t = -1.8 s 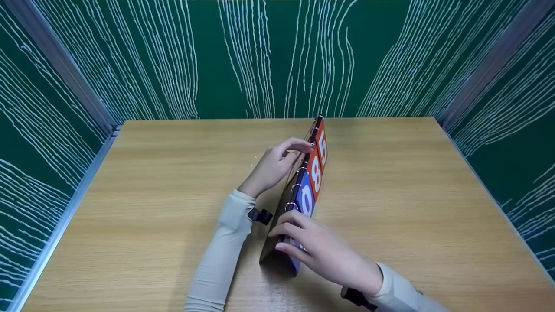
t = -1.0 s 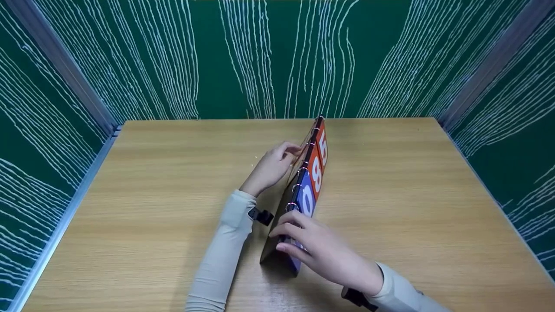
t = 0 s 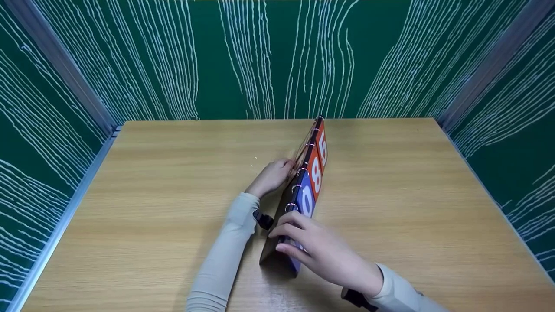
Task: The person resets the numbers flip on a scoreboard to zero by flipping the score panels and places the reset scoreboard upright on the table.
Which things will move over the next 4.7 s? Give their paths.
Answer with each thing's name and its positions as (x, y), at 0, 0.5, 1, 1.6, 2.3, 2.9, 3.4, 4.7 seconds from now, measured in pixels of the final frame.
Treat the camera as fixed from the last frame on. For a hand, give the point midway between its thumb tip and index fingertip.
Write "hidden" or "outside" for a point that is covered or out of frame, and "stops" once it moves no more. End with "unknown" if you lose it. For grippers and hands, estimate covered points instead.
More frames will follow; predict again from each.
red score card with white 8 and 9: (298, 163) (299, 163) (298, 164) (296, 166) (293, 168) (293, 169) (292, 168) (286, 170)
left hand: (306, 162) (307, 163) (305, 167) (300, 165) (296, 161) (295, 159) (294, 159) (288, 153)

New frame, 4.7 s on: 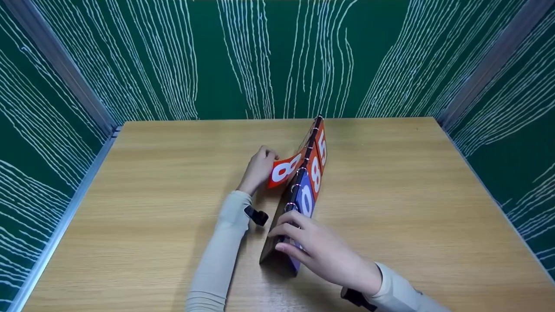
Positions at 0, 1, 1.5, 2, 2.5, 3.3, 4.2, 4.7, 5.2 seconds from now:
red score card with white 8 and 9: (285, 170) (281, 163) (278, 156) (277, 146) (279, 138) (287, 128) (303, 119) (319, 130) (322, 130)
left hand: (287, 152) (274, 142) (268, 137) (264, 127) (266, 119) (288, 121) (310, 131) (314, 135) (315, 138)

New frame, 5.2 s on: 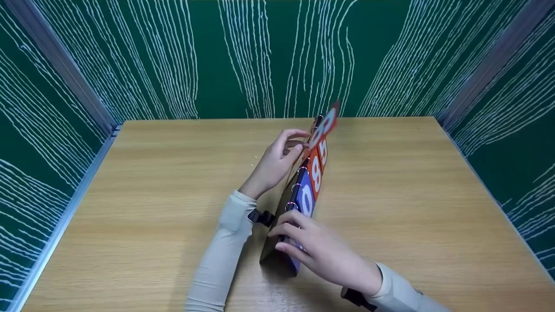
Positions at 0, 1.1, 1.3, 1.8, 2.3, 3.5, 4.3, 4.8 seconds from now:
red score card with white 8 and 9: (323, 129) (342, 140) (333, 171) (317, 175) stops
left hand: (316, 138) (326, 149) (327, 151) (323, 148) (316, 144) (302, 155) (305, 162) (304, 161)

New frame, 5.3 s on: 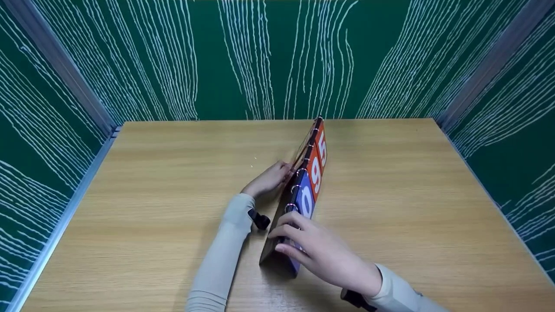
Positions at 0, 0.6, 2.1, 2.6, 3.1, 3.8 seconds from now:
red score card with white 9 and 0: (297, 165) (291, 168) (283, 160) (280, 154) (278, 146) (283, 135)
left hand: (303, 166) (296, 164) (277, 147) (267, 138) (261, 127) (267, 118)

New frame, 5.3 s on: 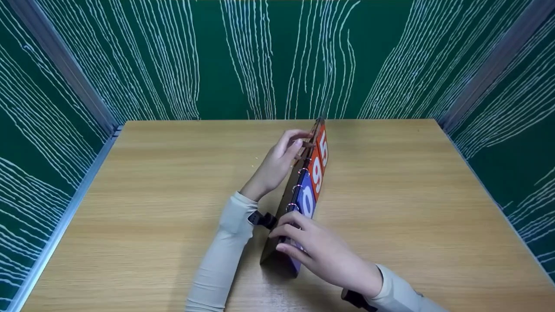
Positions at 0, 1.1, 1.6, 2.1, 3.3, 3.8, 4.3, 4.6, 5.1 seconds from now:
red score card with white 9 and 0: (316, 130) (317, 176) stops
left hand: (316, 136) (331, 153) (329, 151) (327, 150) (295, 146) (301, 158) (304, 157) (302, 156) (297, 152)

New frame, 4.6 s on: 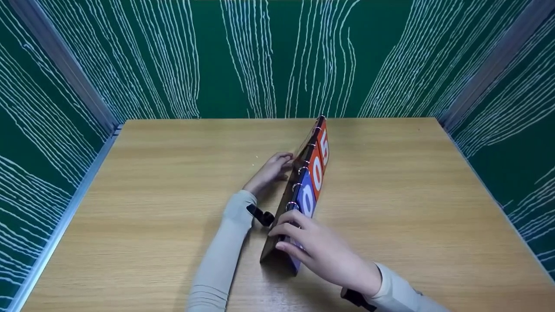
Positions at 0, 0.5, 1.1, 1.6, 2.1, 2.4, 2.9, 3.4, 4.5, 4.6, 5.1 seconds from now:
red score card with white 5: (305, 141) (303, 140) (299, 139) (296, 136) (296, 135) (295, 132) (291, 122) (293, 114) (307, 140) stops
left hand: (302, 155) (297, 150) (289, 149) (285, 143) (284, 144) (281, 141) (269, 126) (279, 118) (296, 128) (297, 131) (307, 146)

